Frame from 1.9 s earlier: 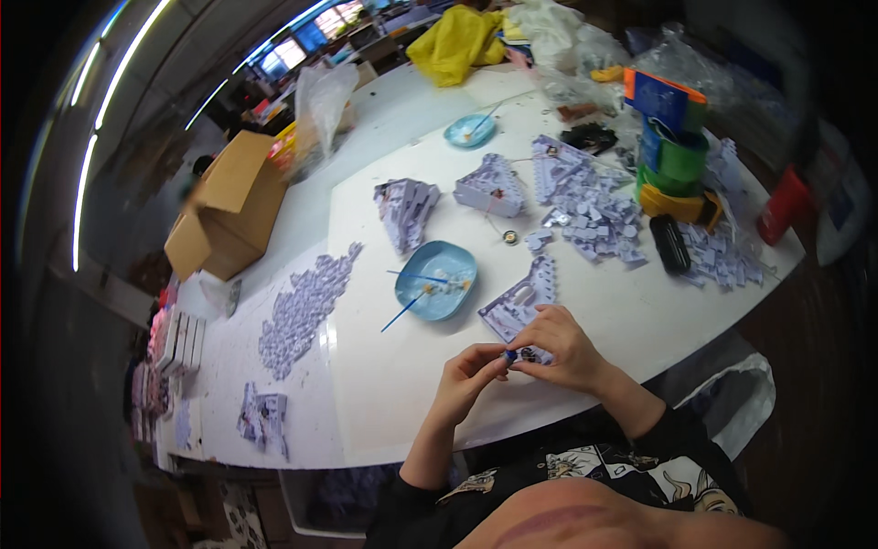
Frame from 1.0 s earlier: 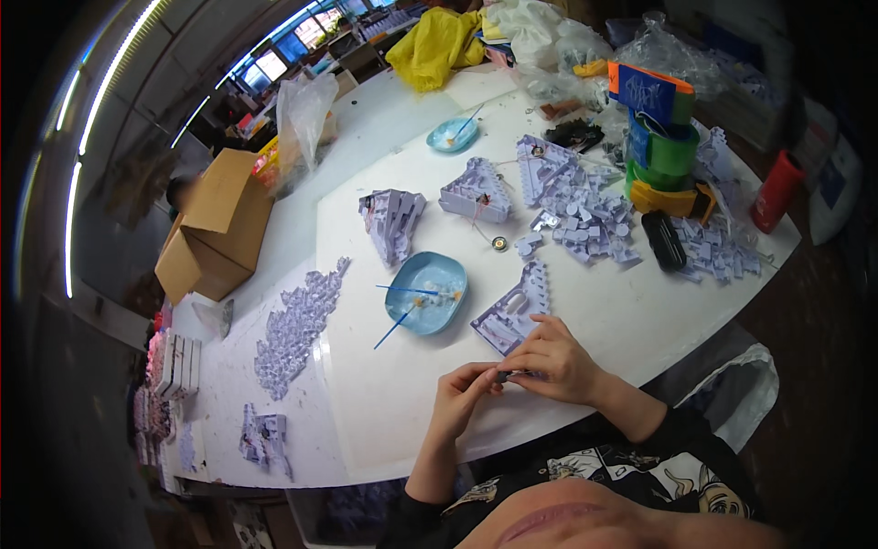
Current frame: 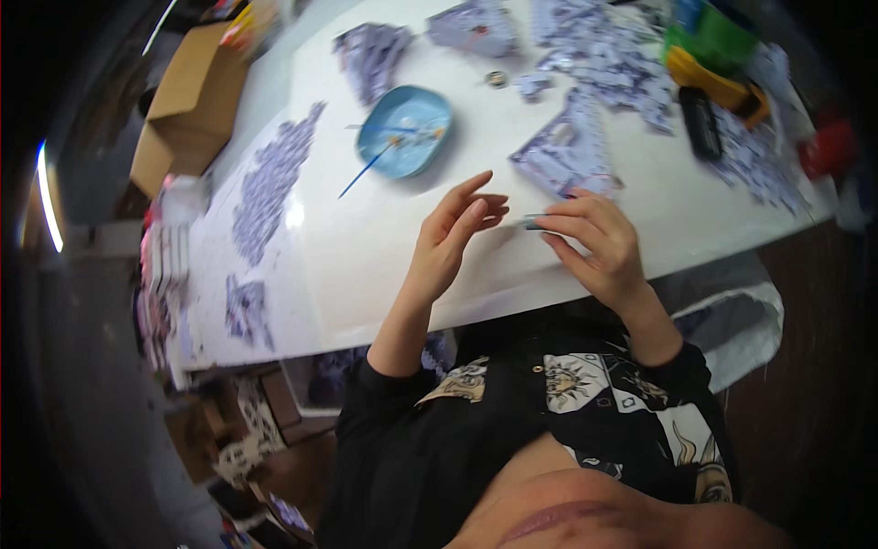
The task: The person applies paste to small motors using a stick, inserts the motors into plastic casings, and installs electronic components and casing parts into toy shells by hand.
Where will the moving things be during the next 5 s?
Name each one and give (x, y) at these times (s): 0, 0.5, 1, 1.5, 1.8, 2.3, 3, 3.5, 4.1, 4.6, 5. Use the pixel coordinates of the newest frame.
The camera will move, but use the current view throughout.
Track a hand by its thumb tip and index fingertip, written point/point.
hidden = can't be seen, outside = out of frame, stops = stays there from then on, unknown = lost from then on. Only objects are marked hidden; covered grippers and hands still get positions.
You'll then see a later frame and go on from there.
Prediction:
small silver motor with blue cap: (532, 222) (502, 262) (516, 257) (517, 263) (515, 258) (511, 259) (507, 254) stops
small lavender motor casing base: hidden hidden hidden (341, 137) (352, 225) (433, 239) (497, 264) stops
blue paste applicator stick: (366, 167) (366, 167) (366, 167) (366, 167) (366, 167) (366, 167) (366, 167) (363, 150) (369, 157) (458, 266) (477, 274)
left hand: (478, 201)/(488, 174) (285, 180)/(279, 172) (328, 110)/(318, 92) (346, 139)/(339, 129) (353, 241)/(342, 206) (438, 257)/(406, 218) (412, 235)/(401, 210) (349, 149)/(361, 145) (339, 145)/(359, 148) (452, 265)/(456, 268) (478, 290)/(478, 282)
right hand: (552, 233)/(545, 219) (516, 272)/(508, 265) (527, 272)/(518, 260) (529, 281)/(517, 266) (524, 271)/(518, 258) (524, 268)/(518, 254) (528, 263)/(516, 251) (520, 257)/(519, 251) stops

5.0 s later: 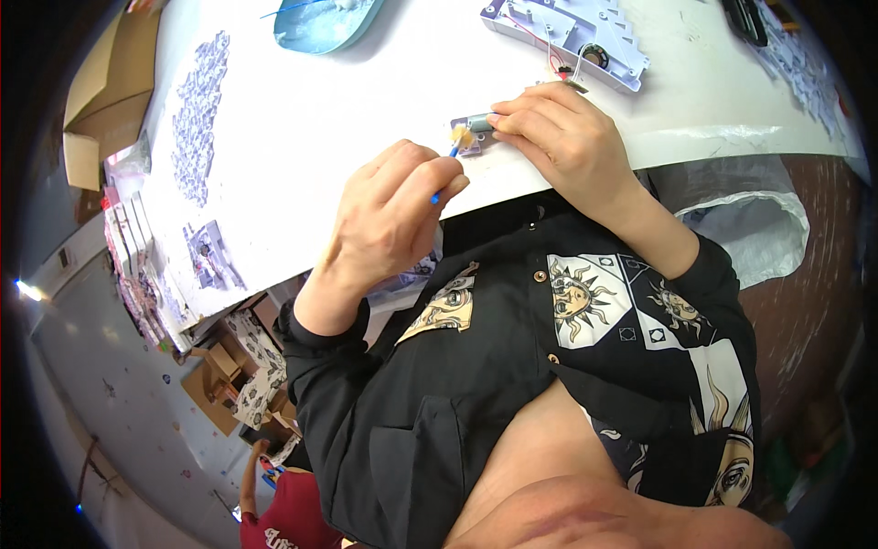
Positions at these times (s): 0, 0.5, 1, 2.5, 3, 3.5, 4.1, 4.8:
small lavender motor casing cover: hidden hidden hidden outside outside (476, 172) (478, 179) (467, 169)
blue paste applicator stick: (450, 159) (431, 159) (319, 124) (272, 66) stops
left hand: (454, 181)/(452, 171) (428, 163)/(433, 158) (273, 136)/(310, 125) (321, 168)/(270, 155) (316, 172)/(275, 159) (492, 195)/(486, 161) (470, 200)/(465, 168) (457, 196)/(446, 163)

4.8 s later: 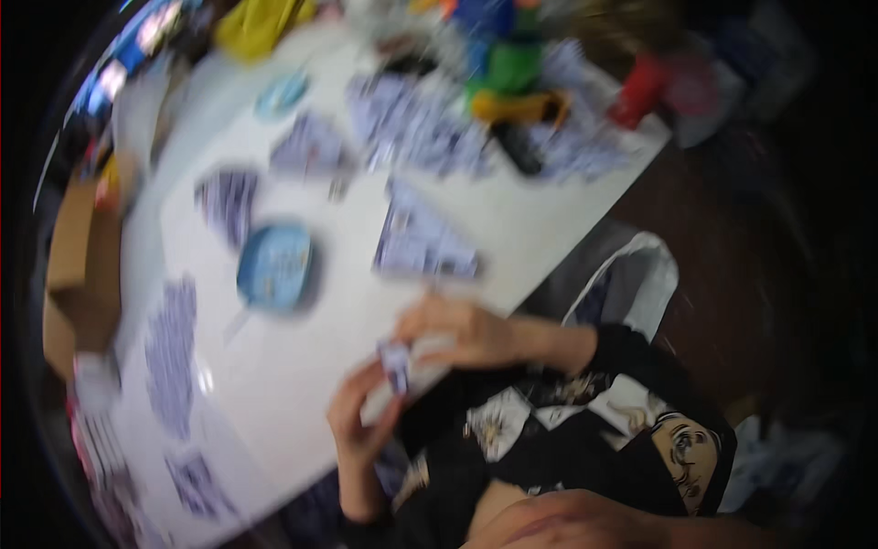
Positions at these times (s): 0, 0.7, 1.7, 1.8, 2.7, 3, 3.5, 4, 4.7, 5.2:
small silver motor with blue cap: hidden (398, 337) (392, 341) (392, 342) hidden hidden (378, 216) hidden hidden hidden
lavender triangular toy shell with wiring: (421, 237) (421, 237) (421, 237) (421, 237) (421, 237) (421, 237) (423, 240) (434, 249) (427, 248) (421, 248)
small lavender motor casing base: hidden (390, 351) (385, 360) (384, 361) (379, 341) (377, 337) (363, 227) (401, 251) hidden hidden
small lavender motor casing cover: (395, 365) (368, 357) (381, 356) (381, 358) (377, 338) (376, 334) (361, 228) (404, 247) hidden hidden
left hand: (398, 392)/(383, 369) (376, 381)/(354, 361) (380, 383)/(377, 354) (381, 382)/(378, 354) (383, 358)/(372, 333) (376, 346)/(367, 326) (365, 246)/(356, 212) (408, 265)/(398, 232) (418, 271)/(411, 251) (406, 277)/(408, 246)
right hand: (422, 361)/(400, 339) (422, 332)/(419, 324) (434, 329)/(437, 326) (434, 330)/(438, 327) (395, 320)/(390, 320) (395, 315)/(392, 317) (452, 259)/(446, 219) (414, 216)/(414, 207) (427, 228)/(414, 214) (423, 231)/(412, 215)

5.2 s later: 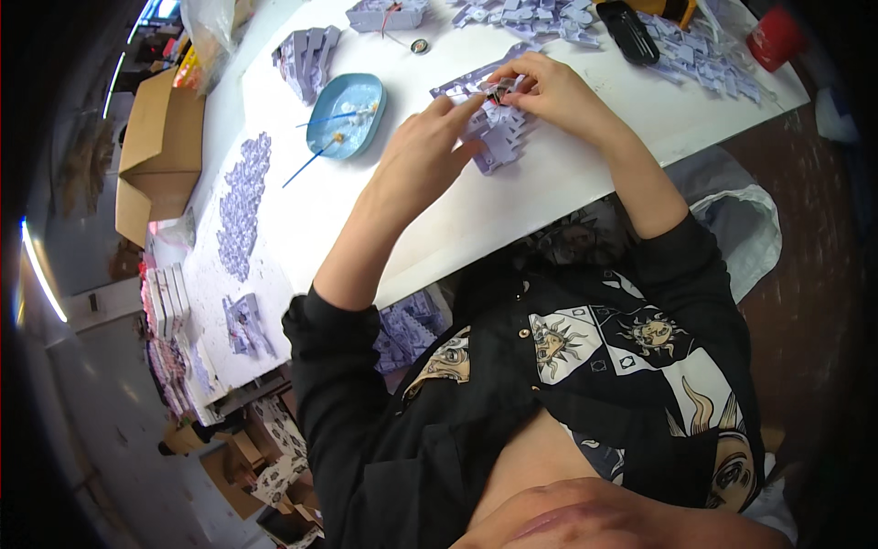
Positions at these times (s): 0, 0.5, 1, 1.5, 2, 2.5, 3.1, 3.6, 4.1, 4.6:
lavender triangular toy shell with wiring: (494, 113) (491, 104) (413, 207) (238, 318) (204, 337) (245, 312) (231, 320) (231, 312) (237, 308) (240, 314)
left hand: (474, 140)/(479, 109) (489, 168)/(474, 157) (396, 275)/(382, 258) (257, 345)/(251, 344) (225, 353)/(223, 355) (268, 342)/(261, 342) (255, 332)/(252, 336) (250, 316)/(246, 322) (257, 305)/(254, 314) (263, 299)/(252, 305)
right hand: (502, 98)/(492, 80) (553, 103)/(542, 81) (648, 69)/(648, 50) (561, 95)/(548, 73) (550, 122)/(534, 101) (533, 139)/(512, 121) (533, 141)/(512, 123) (531, 142)/(511, 128) (536, 143)/(520, 132) (530, 145)/(515, 137)

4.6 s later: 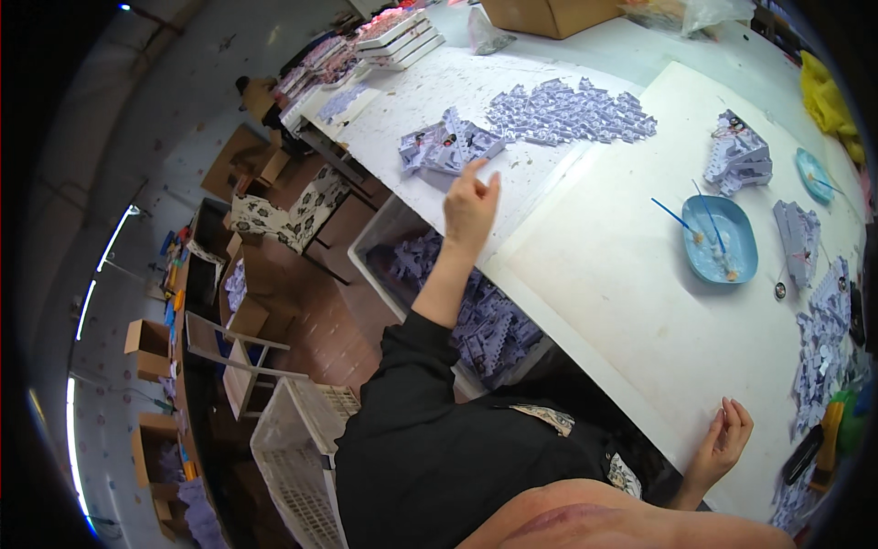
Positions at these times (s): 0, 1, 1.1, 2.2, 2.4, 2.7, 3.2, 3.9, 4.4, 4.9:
left hand: (494, 178)/(480, 165) (589, 243)/(594, 219) (589, 243)/(593, 219) (587, 243)/(591, 216) (587, 241)/(591, 215) (587, 243)/(591, 217) (569, 239)/(577, 212) (566, 232)/(568, 204) (565, 237)/(565, 209) (573, 238)/(573, 210)
right hand: (721, 416)/(725, 401) (716, 413)/(721, 397) (717, 414)/(721, 398) (714, 414)/(720, 399) (714, 414)/(720, 397) (715, 415)/(720, 398) (703, 409)/(712, 396) (699, 403)/(708, 395) (694, 410)/(703, 401) (725, 421)/(736, 406)

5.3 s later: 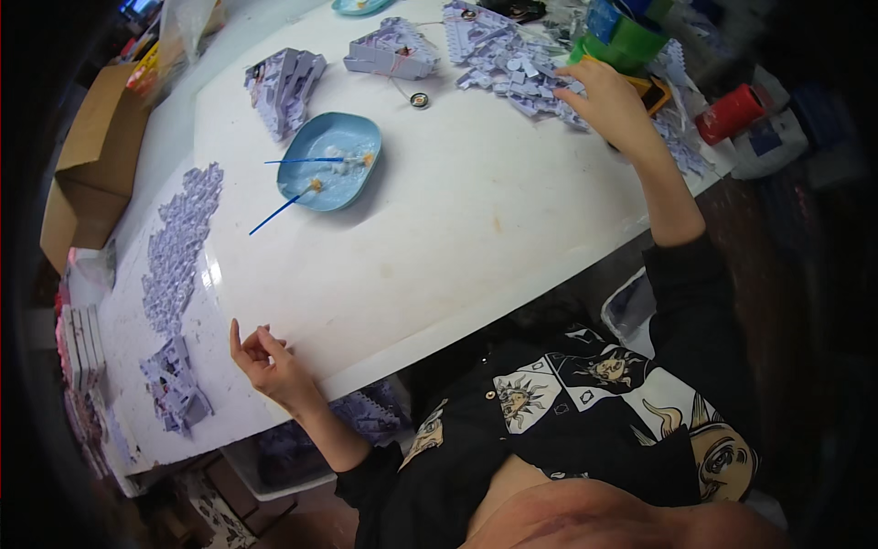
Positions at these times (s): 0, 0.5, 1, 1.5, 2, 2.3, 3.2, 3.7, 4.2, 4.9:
lavender triangular toy shell with wiring: (471, 30) (478, 25) (498, 15) outside (509, 190) (504, 218) (519, 189) (509, 187) (522, 184) (514, 178)
small silver motor with blue cap: hidden hidden hidden hidden hidden hidden hidden (499, 181) (509, 176) (497, 163)
left hand: (264, 329)/(237, 318) (265, 321)/(237, 310) (278, 310)/(253, 293) (279, 308)/(254, 295) (279, 317)/(253, 300) (392, 274)/(398, 249) (463, 213)/(461, 195) (465, 208)/(464, 188) (470, 198)/(470, 179) (501, 171)/(492, 157)
right hand: (559, 91)/(560, 74) (500, 17)/(515, 14) (511, 1)/outside outside (542, 147)/(539, 139) (540, 184)/(535, 175) (504, 168)/(504, 162) (508, 167)/(504, 160) (514, 158)/(518, 152) (517, 177)/(508, 152)

